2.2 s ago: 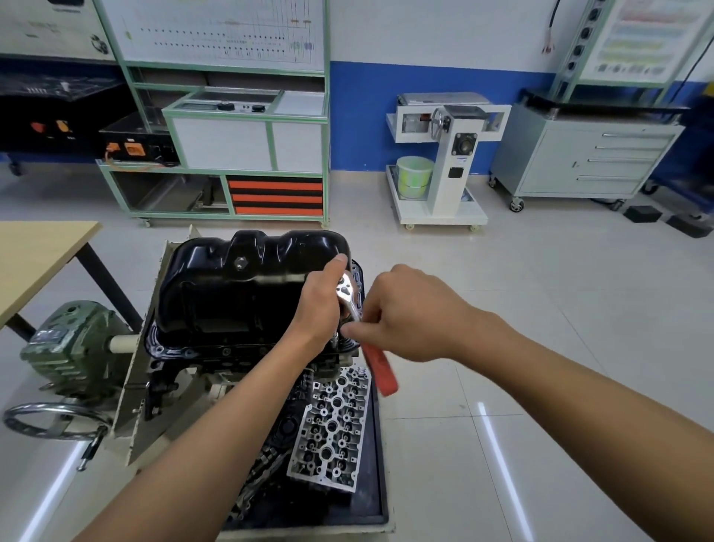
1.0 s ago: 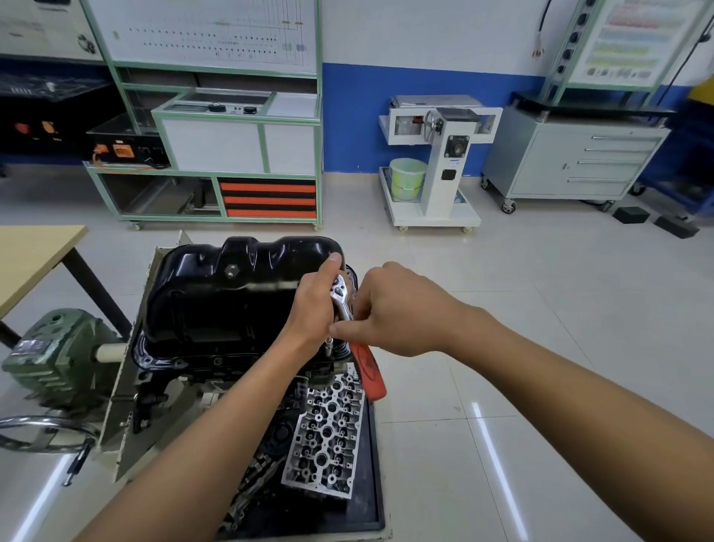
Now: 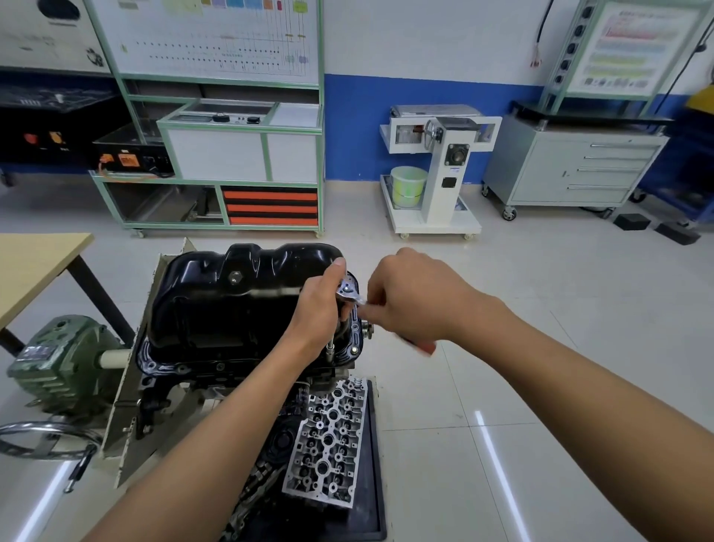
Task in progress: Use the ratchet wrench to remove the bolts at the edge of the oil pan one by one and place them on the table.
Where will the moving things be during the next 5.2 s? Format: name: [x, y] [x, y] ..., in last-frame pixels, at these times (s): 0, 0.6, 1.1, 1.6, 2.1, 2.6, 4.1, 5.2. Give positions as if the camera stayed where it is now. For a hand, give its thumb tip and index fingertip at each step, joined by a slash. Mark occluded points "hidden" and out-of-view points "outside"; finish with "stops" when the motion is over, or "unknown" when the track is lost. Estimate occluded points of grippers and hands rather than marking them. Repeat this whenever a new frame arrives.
red-handled ratchet wrench with socket extension: [360, 302] [355, 287] [360, 303] [357, 300] [352, 289] [358, 305] [339, 275] [338, 274]
left hand: [343, 259]/[350, 312] [366, 292]/[358, 334] [339, 262]/[350, 316] [358, 280]/[351, 320] [334, 259]/[341, 313] [353, 276]/[351, 320] [359, 281]/[349, 316] [350, 272]/[344, 320]
right hand: [353, 304]/[382, 314] [366, 280]/[347, 284] [358, 306]/[382, 319] [367, 294]/[365, 300] [355, 288]/[356, 290] [369, 304]/[368, 309] [358, 272]/[329, 266] [349, 276]/[324, 276]

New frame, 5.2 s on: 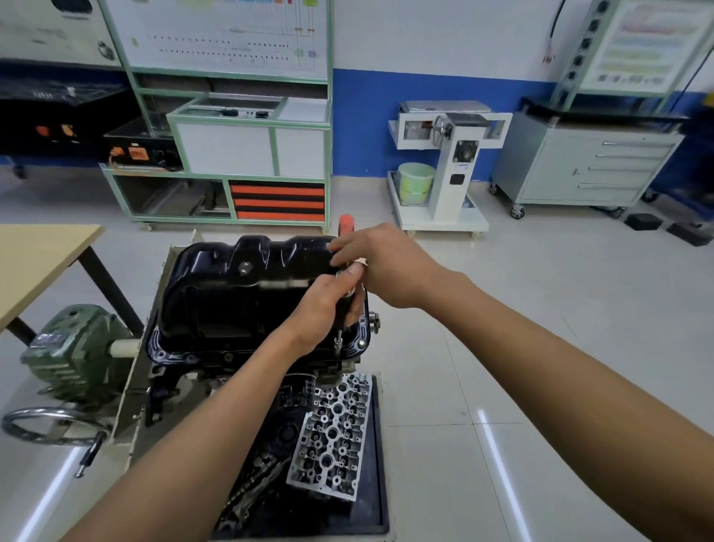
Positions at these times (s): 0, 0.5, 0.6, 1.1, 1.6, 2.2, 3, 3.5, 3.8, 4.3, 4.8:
red-handled ratchet wrench with socket extension: [348, 266] [357, 326] [357, 325] [349, 282] [352, 298] [348, 282] [339, 274] [351, 317] [360, 295] [355, 267] [359, 316]
left hand: [361, 264]/[354, 312] [349, 255]/[367, 305] [344, 257]/[376, 298] [332, 252]/[361, 317] [322, 258]/[347, 301] [321, 251]/[358, 308] [317, 255]/[352, 310] [322, 258]/[353, 304] [313, 254]/[349, 302] [329, 245]/[353, 306] [333, 250]/[350, 308]
right hand: [359, 268]/[334, 267] [344, 305]/[372, 318] [341, 308]/[368, 323] [364, 275]/[341, 285] [346, 305]/[356, 307] [358, 278]/[359, 281] [352, 270]/[328, 274] [340, 345]/[379, 352] [370, 310]/[372, 307] [376, 261]/[367, 257] [345, 337]/[381, 337]

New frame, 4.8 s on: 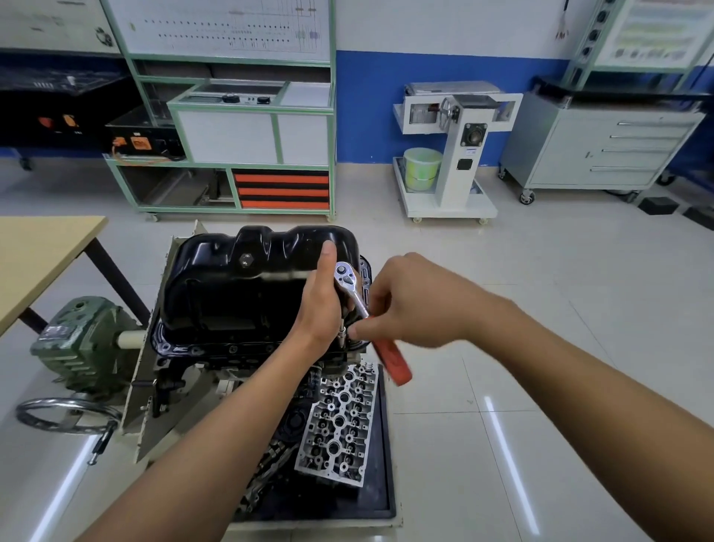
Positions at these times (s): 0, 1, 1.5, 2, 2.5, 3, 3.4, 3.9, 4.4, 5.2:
red-handled ratchet wrench with socket extension: [363, 310] [392, 285] [373, 263] [26, 315] outside outside [80, 276] [380, 245] [382, 261] [393, 297]
small metal bolt: hidden hidden [311, 336] [50, 388] outside hidden hidden hidden hidden hidden
left hand: [334, 241]/[353, 300] [358, 339]/[349, 354] [313, 341]/[312, 342] outside outside outside [65, 301]/[93, 268] [390, 297]/[381, 277] [389, 295]/[374, 287] [382, 300]/[367, 287]
right hand: [348, 332]/[385, 331] [374, 295]/[391, 294] [362, 264]/[365, 266] [26, 301]/[30, 306] outside outside [34, 281]/[45, 290] [356, 257]/[381, 267] [366, 268]/[376, 274] [348, 273]/[354, 286]

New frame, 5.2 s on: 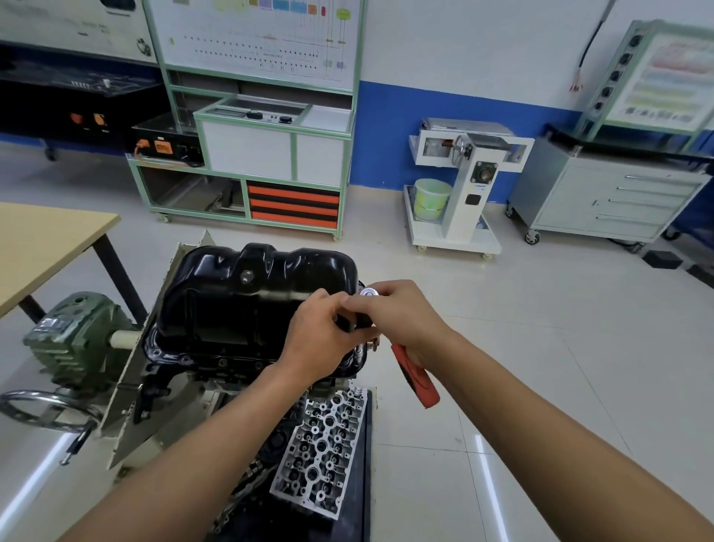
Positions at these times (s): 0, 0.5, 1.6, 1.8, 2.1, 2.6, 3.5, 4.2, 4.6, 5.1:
red-handled ratchet wrench with socket extension: [385, 330] [348, 316] [317, 309] [327, 285] [327, 288] [347, 321] [349, 315] [351, 279] [344, 313] [343, 295]
left hand: [374, 331]/[362, 316] [351, 347]/[357, 331] [296, 309]/[297, 319] [306, 272]/[321, 269] [313, 282]/[305, 282] [342, 335]/[328, 330] [354, 338]/[332, 338] [330, 262]/[347, 262] [345, 330]/[320, 338] [318, 291]/[324, 296]
right hand: [343, 301]/[348, 314] [368, 272]/[364, 303] [359, 272]/[346, 318] [347, 267]/[345, 328] [342, 279]/[354, 321] [370, 268]/[357, 305] [374, 264]/[359, 302] [355, 262]/[357, 321] [378, 269]/[366, 304] [381, 275]/[363, 323]

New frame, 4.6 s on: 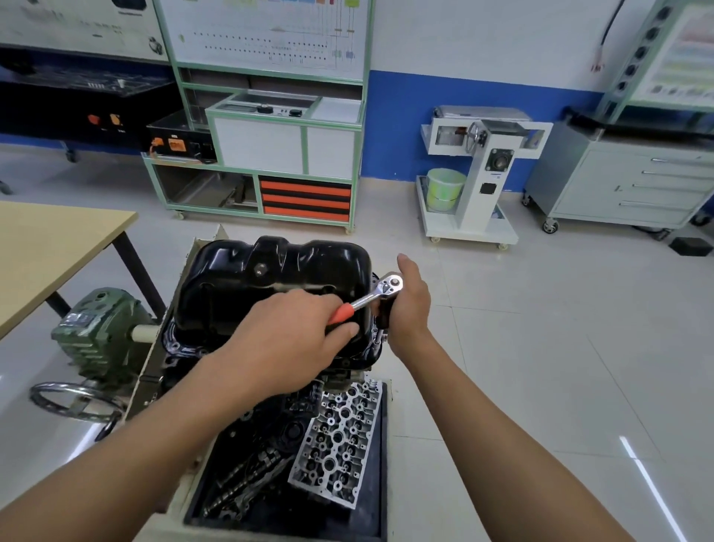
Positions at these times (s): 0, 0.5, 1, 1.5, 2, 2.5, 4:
red-handled ratchet wrench with socket extension: [359, 304] [358, 285] [358, 277] [360, 312] [360, 270] [376, 336] [357, 302]
left hand: [361, 321]/[336, 329] [333, 282]/[339, 287] [357, 275]/[353, 268] [351, 337]/[344, 327] [346, 249]/[362, 243] [398, 427]/[355, 375] [335, 335]/[322, 323]
right hand: [394, 259]/[381, 294] [396, 265]/[378, 314] [358, 277]/[376, 322] [381, 260]/[375, 295] [356, 267]/[373, 320] [367, 260]/[359, 294] [392, 242]/[375, 292]

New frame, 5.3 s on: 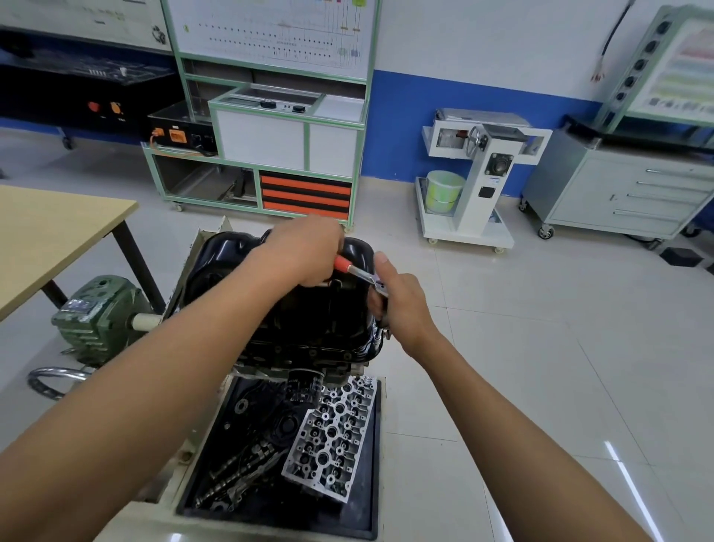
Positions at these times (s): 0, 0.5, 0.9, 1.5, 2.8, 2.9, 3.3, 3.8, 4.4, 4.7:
red-handled ratchet wrench with socket extension: [358, 273] [375, 264] [381, 303] [379, 267] [383, 274] [385, 283] [375, 305] [362, 275] [368, 327] [369, 273]
left hand: [325, 265]/[337, 251] [354, 264]/[343, 260] [375, 358]/[347, 339] [358, 251]/[360, 247] [366, 281]/[354, 270] [372, 311]/[348, 293] [345, 342]/[338, 323] [345, 269]/[340, 265] [367, 392]/[344, 355] [322, 262]/[340, 255]
right hand: [377, 254]/[378, 315] [390, 255]/[388, 296] [398, 261]/[380, 281] [381, 254]/[388, 312] [404, 259]/[396, 299] [410, 256]/[394, 290] [407, 261]/[387, 304] [372, 264]/[382, 318] [380, 258]/[382, 313] [376, 258]/[399, 309]

